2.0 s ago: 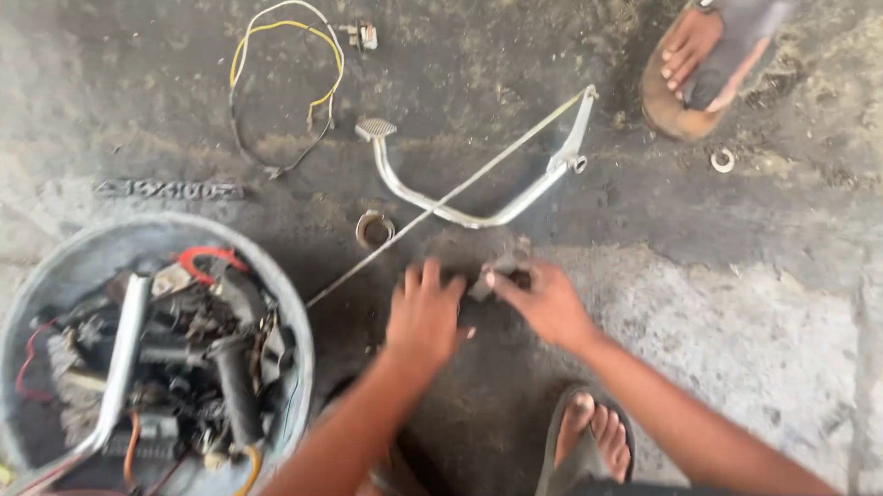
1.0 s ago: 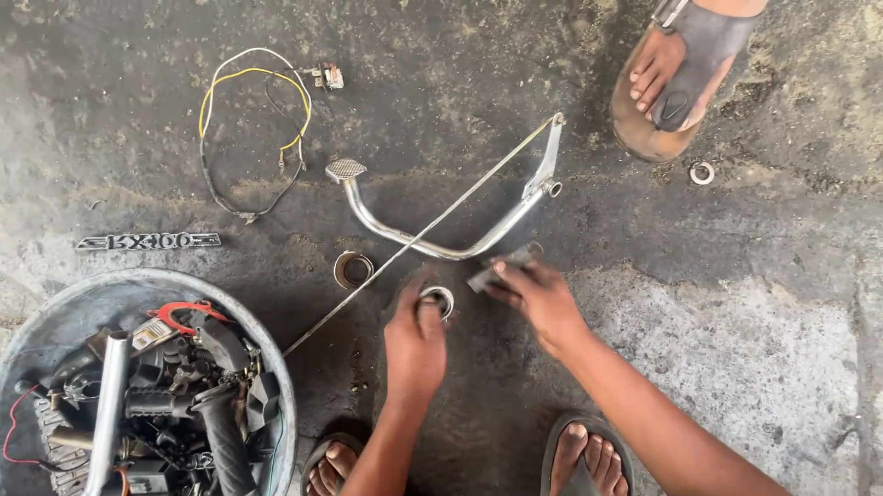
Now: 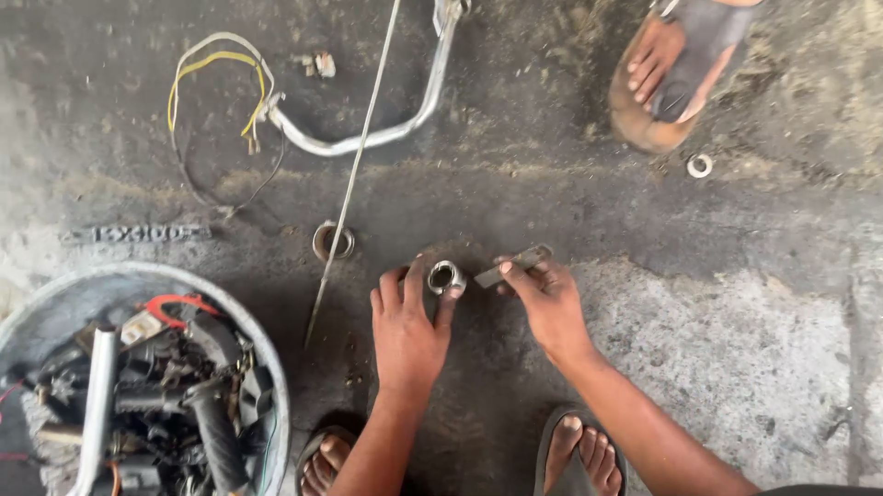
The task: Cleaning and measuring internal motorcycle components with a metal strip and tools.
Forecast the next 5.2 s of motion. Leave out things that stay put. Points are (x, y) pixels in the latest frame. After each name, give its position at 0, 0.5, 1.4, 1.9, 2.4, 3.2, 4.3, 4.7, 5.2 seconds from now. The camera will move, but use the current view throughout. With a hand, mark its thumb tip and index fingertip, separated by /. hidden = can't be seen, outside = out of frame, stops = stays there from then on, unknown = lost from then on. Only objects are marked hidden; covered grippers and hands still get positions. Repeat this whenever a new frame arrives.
flat metal strip: (512, 267) (487, 262) (497, 262) (505, 260) (507, 272) stops
left hand: (446, 291)/(416, 261) (449, 297)/(433, 272) (446, 293)/(447, 250) (448, 293)/(452, 255) (450, 294)/(459, 244) (449, 291)/(457, 257) stops
right hand: (508, 267)/(503, 265) (482, 266)/(478, 254) (484, 271)/(482, 258) (495, 264)/(490, 254) (487, 278)/(486, 266) stops

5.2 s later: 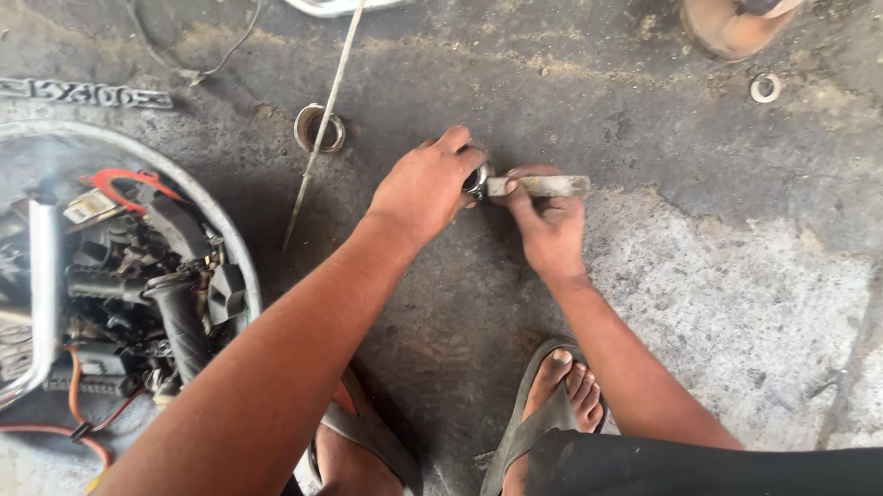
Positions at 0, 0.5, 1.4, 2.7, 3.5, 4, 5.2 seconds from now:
shiny chrome ring sleeve: (476, 180) (474, 180) (473, 180) (467, 184) (475, 193) stops
left hand: (463, 207)/(476, 162) (463, 207)/(476, 161) (461, 209)/(472, 165) (485, 226)/(457, 167) (478, 221)/(479, 172) (470, 225)/(468, 174) (468, 226)/(465, 180)

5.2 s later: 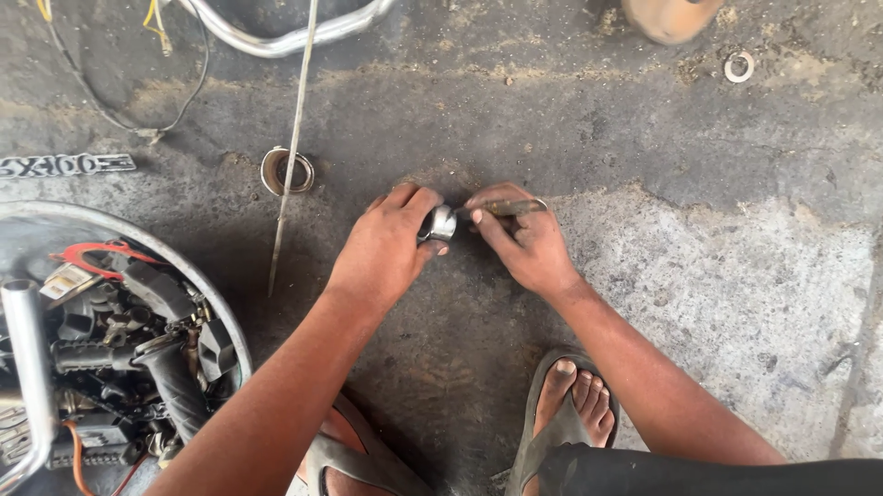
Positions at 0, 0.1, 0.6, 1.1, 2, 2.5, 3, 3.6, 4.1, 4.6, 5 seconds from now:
flat metal strip: (502, 208) (498, 206) (492, 204) (494, 194) (535, 171) (545, 169) (531, 168) (509, 167) (506, 159) (516, 149) (448, 160)
shiny chrome ring sleeve: (439, 223) (436, 223) (438, 222) (439, 221) (403, 186) stops
left hand: (440, 252)/(431, 206) (441, 253)/(432, 205) (440, 253)/(433, 205) (440, 251)/(431, 205) (415, 218)/(399, 159) (413, 215)/(394, 162) (413, 216)/(394, 164) (411, 215)/(391, 163) (411, 210)/(395, 160) (411, 214)/(392, 160) (411, 214)/(387, 164)
right hand: (473, 216)/(466, 210) (476, 212)/(467, 204) (472, 212)/(464, 204) (469, 209)/(463, 206) (520, 180)/(518, 171) (536, 171)/(534, 161) (522, 171)/(524, 161) (498, 168)/(499, 156) (496, 160)/(496, 155) (507, 153)/(506, 142) (432, 164)/(429, 149)

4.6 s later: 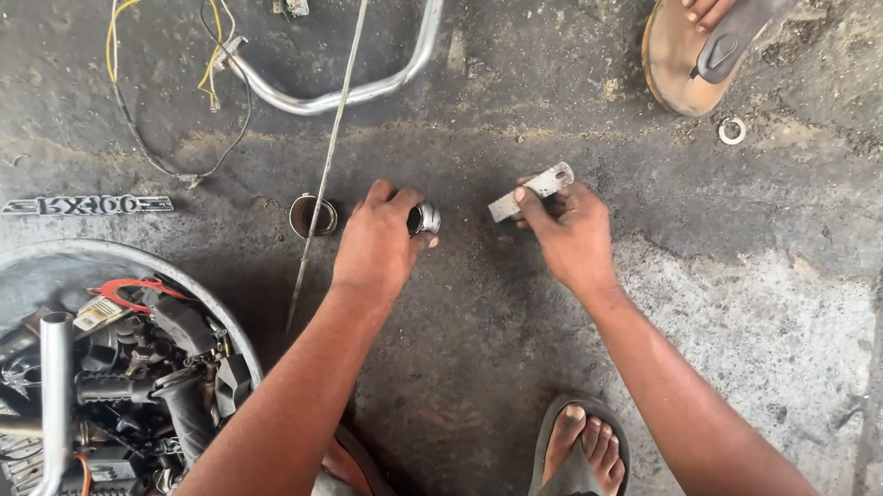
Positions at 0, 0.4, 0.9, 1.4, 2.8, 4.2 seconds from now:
flat metal strip: (531, 193) (470, 200) (471, 191) (496, 207) (479, 205) (471, 186)
right hand: (523, 196)/(522, 187) (456, 203)/(454, 190) (458, 197)/(453, 186) (488, 211)/(485, 202) (472, 205)/(467, 196) (466, 198)/(461, 187)

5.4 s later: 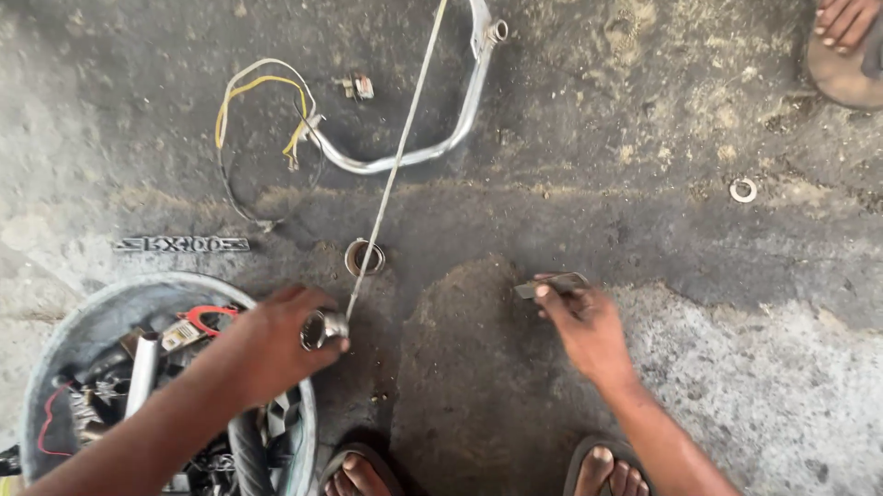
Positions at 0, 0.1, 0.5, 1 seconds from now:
flat metal strip: (549, 285) (538, 291) (526, 298) (507, 344)
shiny chrome ring sleeve: (324, 329) (340, 347) (311, 362) (164, 429)
left hand: (345, 350)/(332, 303) (355, 365)/(350, 317) (332, 384)/(324, 347) (175, 463)/(189, 413)
right hand: (548, 289)/(540, 282) (530, 297)/(526, 287) (542, 291)/(530, 286) (504, 356)/(493, 340)

